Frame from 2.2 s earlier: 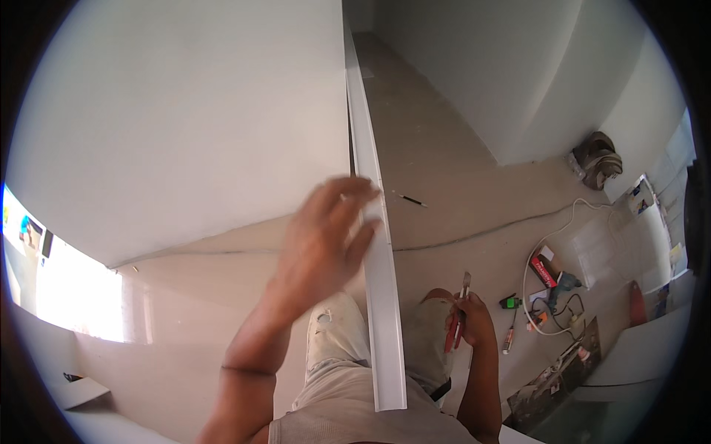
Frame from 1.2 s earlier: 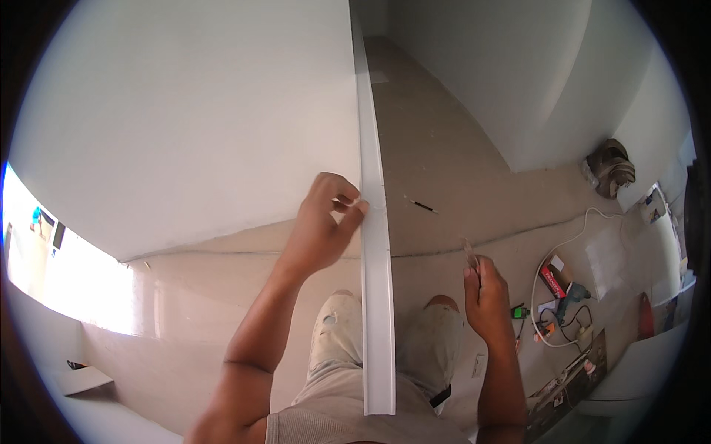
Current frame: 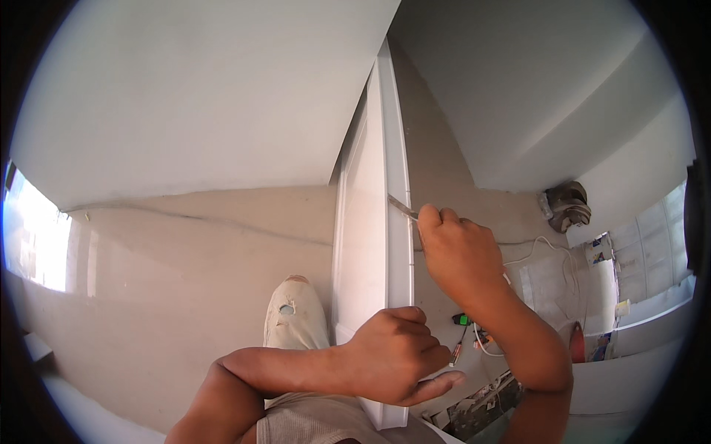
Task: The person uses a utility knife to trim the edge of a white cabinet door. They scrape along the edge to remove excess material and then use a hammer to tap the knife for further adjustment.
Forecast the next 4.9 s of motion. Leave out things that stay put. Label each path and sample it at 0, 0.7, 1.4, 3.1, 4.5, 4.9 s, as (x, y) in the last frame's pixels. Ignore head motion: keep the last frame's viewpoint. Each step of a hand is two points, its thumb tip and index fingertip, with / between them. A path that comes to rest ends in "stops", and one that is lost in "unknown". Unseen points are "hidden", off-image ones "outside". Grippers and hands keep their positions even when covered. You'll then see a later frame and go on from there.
red utility knife: (425, 223) (428, 226) (430, 220) (430, 320) (457, 254) (464, 257)
white door panel: (372, 228) (376, 230) (383, 234) (395, 262) (409, 223) (389, 231)
left hand: (453, 377)/(421, 368) (445, 362)/(416, 359) (451, 362)/(418, 359) (380, 323)/(380, 300) (440, 302)/(431, 270) (439, 302)/(428, 276)
right hand: (431, 231)/(439, 233) (429, 235)/(433, 230) (432, 233)/(436, 227) (429, 315)/(430, 308) (450, 277)/(453, 253) (457, 268)/(468, 266)

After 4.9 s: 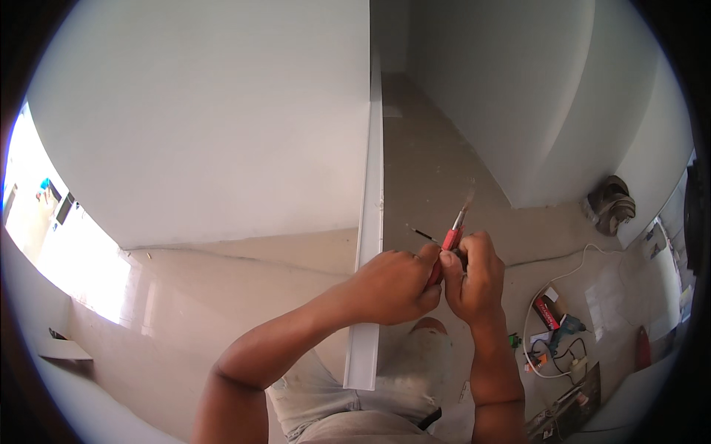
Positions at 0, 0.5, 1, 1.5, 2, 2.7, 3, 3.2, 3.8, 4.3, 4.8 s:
red utility knife: (450, 242) (458, 241) (477, 236) (444, 233) (434, 230) (450, 344) (418, 355) (423, 353) (437, 358) stops
white door panel: (370, 222) (373, 223) (368, 233) (334, 252) (323, 257) (375, 254) (388, 269) (377, 249) (380, 238) (366, 237) (369, 240)
left hand: (432, 287)/(422, 267) (437, 287)/(428, 266) (453, 284)/(441, 266) (442, 338)/(421, 326) (444, 359)/(428, 346) (416, 324)/(407, 323) (384, 230)/(383, 212) (368, 196)/(357, 173) (340, 175)/(324, 180) (329, 155)/(314, 156) (339, 167)/(327, 163)
right hand: (441, 251)/(457, 251) (455, 251)/(458, 261) (479, 229)/(466, 230) (438, 238)/(446, 231) (432, 234)/(441, 232) (443, 328)/(449, 326) (415, 341)/(421, 336) (419, 342)/(423, 337) (433, 345)/(435, 346) (443, 348)/(443, 345) (440, 348)/(442, 350)

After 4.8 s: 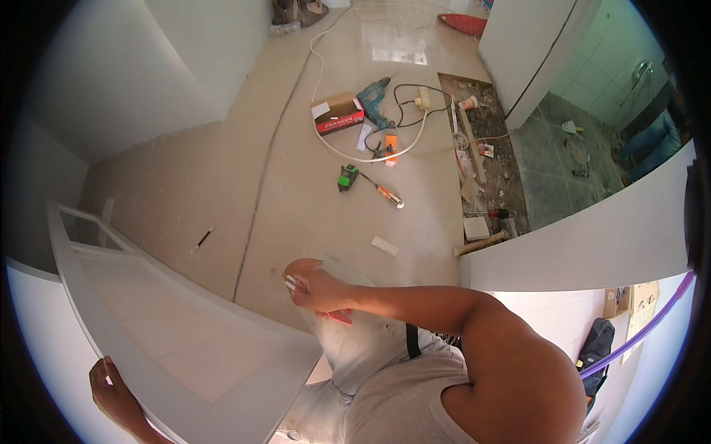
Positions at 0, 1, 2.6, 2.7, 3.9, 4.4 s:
red utility knife: (312, 299) (317, 290) (199, 380) (198, 380) (202, 381) (150, 315)
white door panel: (172, 333) (160, 350) (117, 380) (117, 380) (117, 380) (122, 415)
left hand: (101, 361)/(101, 363) (117, 374)/(115, 374) (167, 373)/(163, 366) (163, 372)/(162, 366) (140, 373)/(160, 369) outside/(255, 440)
right hand: (296, 298)/(301, 293) (300, 293)/(307, 291) (194, 384)/(180, 376) (193, 384)/(179, 376) (188, 383)/(183, 383) (127, 315)/(149, 311)

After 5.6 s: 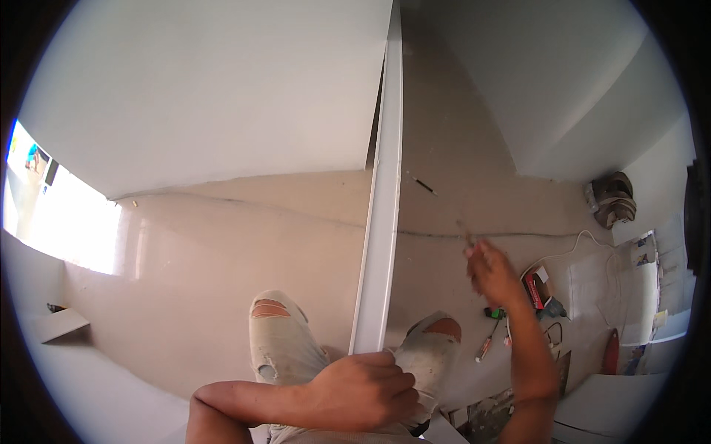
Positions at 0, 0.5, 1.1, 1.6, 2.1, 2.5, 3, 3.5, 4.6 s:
red utility knife: (477, 255) (465, 419) (445, 305) (439, 271) (438, 267) (438, 266) (436, 258) (439, 256) (424, 244)
white door panel: (382, 200) (375, 193) (387, 162) (386, 160) (384, 169) (384, 165) (384, 176) (383, 173) (379, 168)
left hand: (407, 412)/(397, 404) (410, 393)/(399, 383) (407, 295)/(366, 277) (403, 263)/(368, 263) (408, 250)/(373, 259) (411, 249)/(372, 259) (411, 252)/(373, 274) (415, 251)/(370, 262) (404, 239)/(369, 262)
right hand: (470, 253)/(472, 264) (459, 400)/(449, 413) (433, 295)/(444, 305) (423, 275)/(444, 276) (423, 270)/(448, 272) (423, 271)/(448, 274) (425, 267)/(450, 261) (430, 264)/(457, 258) (417, 252)/(443, 256)

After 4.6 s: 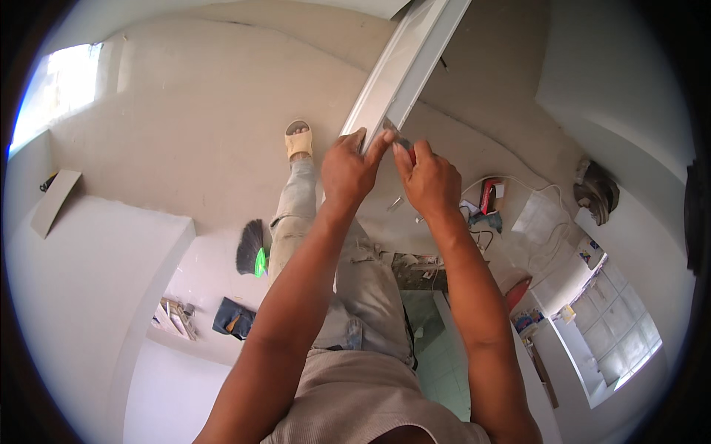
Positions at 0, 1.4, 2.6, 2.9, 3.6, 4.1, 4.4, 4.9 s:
red utility knife: (407, 147) (389, 154) (394, 155) (393, 134) (399, 142) (405, 155) (418, 159) (433, 138)
white door panel: (398, 67) (401, 70) (398, 89) (400, 85) (399, 84) (399, 89) (389, 103) (393, 97)
left hand: (392, 138)/(358, 133) (381, 139)/(362, 135) (392, 143)/(368, 135) (385, 124)/(369, 136) (389, 132)/(364, 139) (395, 155)/(365, 132) (367, 201)/(346, 164) (365, 197)/(346, 162)
right hand: (398, 152)/(416, 162) (383, 156)/(400, 166) (388, 159)/(405, 172) (390, 145)/(408, 159) (392, 148)/(410, 160) (392, 157)/(409, 169) (395, 159)/(413, 171) (432, 117)/(423, 136)

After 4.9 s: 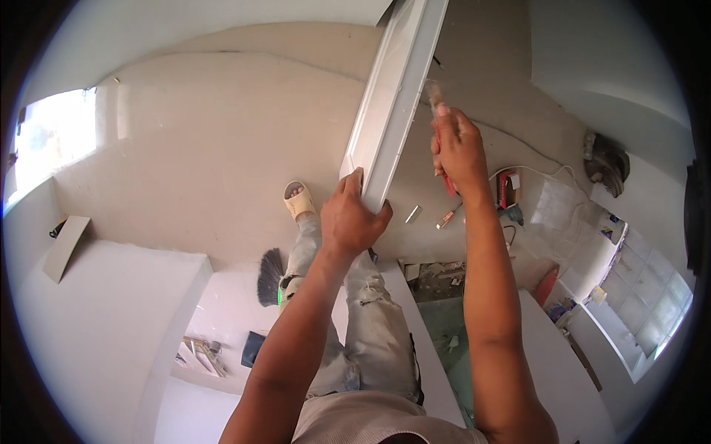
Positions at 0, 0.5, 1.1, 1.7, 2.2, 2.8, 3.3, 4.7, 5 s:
red utility knife: (441, 135) (430, 103) (430, 112) (413, 221) (394, 233) (437, 240) stops
white door panel: (394, 94) (408, 118) (389, 122) (413, 108) (446, 110) (491, 125) (478, 87) (639, 97) (639, 97)
left hand: (383, 204)/(357, 170) (373, 214)/(345, 187) (364, 243)/(344, 220) (362, 237)/(341, 217) (328, 225)/(312, 205) (324, 178)/(305, 161) (327, 152)/(321, 139) (526, 85)/(523, 81) (573, 143)/(562, 137)
right hand: (439, 106)/(433, 129) (426, 96)/(436, 120) (424, 106)/(434, 128) (413, 217)/(413, 225) (387, 245)/(389, 247) (366, 286)/(367, 286) (341, 275)/(345, 274) (432, 264)/(427, 264) (420, 279)/(413, 279)

